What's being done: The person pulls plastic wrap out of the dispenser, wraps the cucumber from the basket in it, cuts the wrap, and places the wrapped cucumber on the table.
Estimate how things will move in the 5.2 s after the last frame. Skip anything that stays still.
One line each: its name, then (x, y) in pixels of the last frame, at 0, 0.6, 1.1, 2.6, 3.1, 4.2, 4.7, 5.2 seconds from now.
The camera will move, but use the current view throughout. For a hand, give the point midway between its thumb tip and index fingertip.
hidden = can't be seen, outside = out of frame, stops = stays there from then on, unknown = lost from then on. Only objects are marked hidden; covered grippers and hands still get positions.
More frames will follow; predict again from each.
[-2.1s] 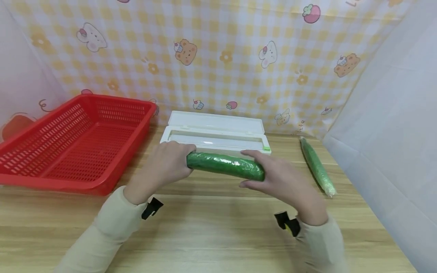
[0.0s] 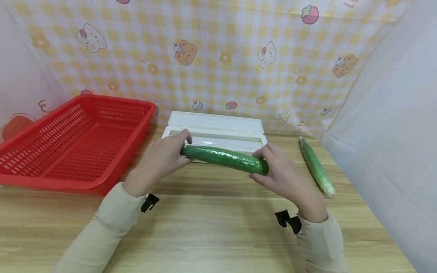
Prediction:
plastic-wrapped green cucumber: (224, 158) (226, 157) (240, 147) (300, 165) (299, 166) stops
left hand: (188, 151) (198, 153) (192, 137) (194, 150) (188, 144) (165, 135) (164, 133) (162, 129)
right hand: (251, 168) (257, 169) (269, 164) (305, 180) (304, 180) (260, 149) (259, 142) (263, 140)

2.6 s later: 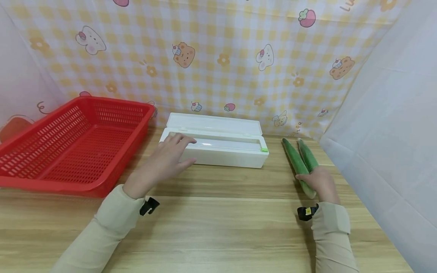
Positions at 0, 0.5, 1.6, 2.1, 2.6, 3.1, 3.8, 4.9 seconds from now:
left hand: (193, 151) (187, 146) (163, 136) (163, 134) (160, 131) stops
right hand: (303, 181) (302, 181) (259, 150) (257, 144) (261, 142) (263, 140) stops

